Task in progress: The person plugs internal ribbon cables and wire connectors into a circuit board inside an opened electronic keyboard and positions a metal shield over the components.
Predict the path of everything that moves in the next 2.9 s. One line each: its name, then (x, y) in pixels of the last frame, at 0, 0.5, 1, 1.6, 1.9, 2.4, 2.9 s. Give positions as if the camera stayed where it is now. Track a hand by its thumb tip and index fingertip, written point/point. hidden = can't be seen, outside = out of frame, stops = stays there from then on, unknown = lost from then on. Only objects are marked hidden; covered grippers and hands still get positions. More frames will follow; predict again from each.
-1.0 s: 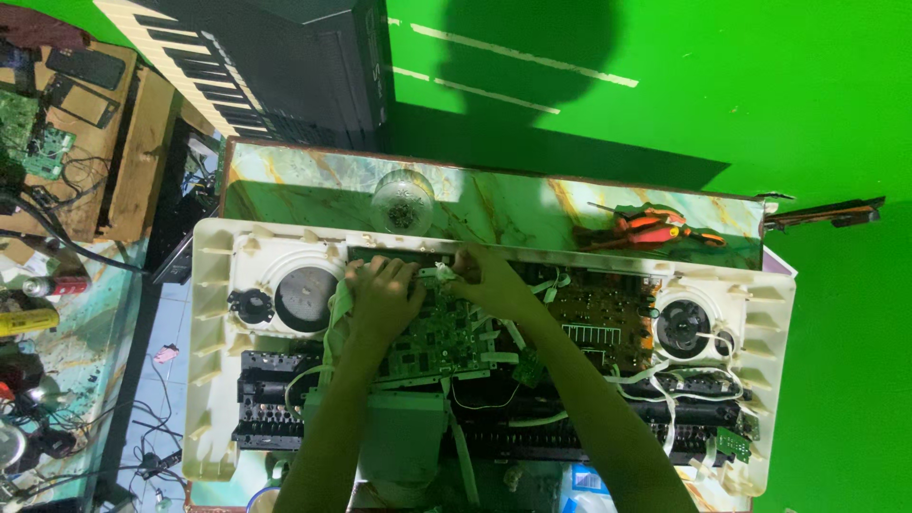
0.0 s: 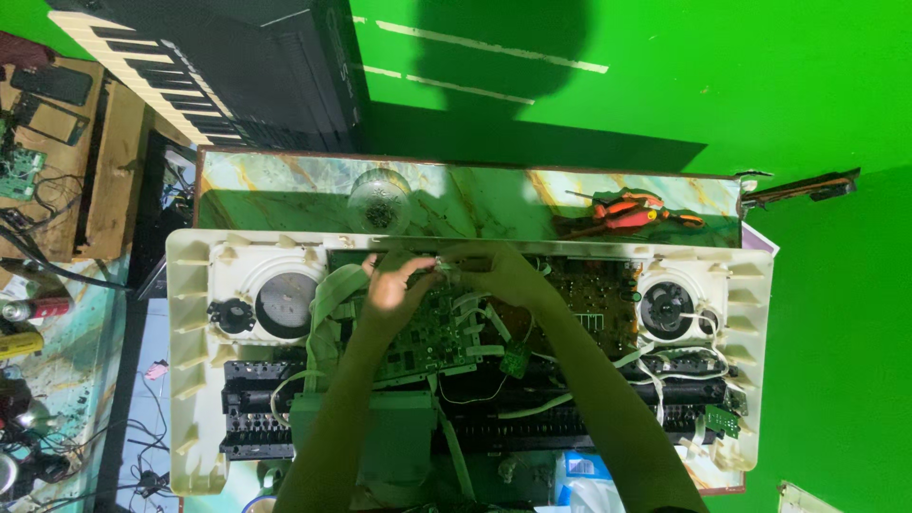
left hand: (432, 281)/(432, 265) (432, 267)/(424, 248) (431, 273)/(429, 262) (433, 274)/(430, 260) (437, 283)/(430, 256) (445, 291)/(434, 263) (453, 305)/(444, 283)
right hand: (453, 279)/(442, 258) (456, 270)/(460, 260) (457, 271)/(459, 261) (462, 271)/(464, 261) (466, 295)/(471, 280) (465, 296)/(467, 285) (469, 298)/(475, 289)

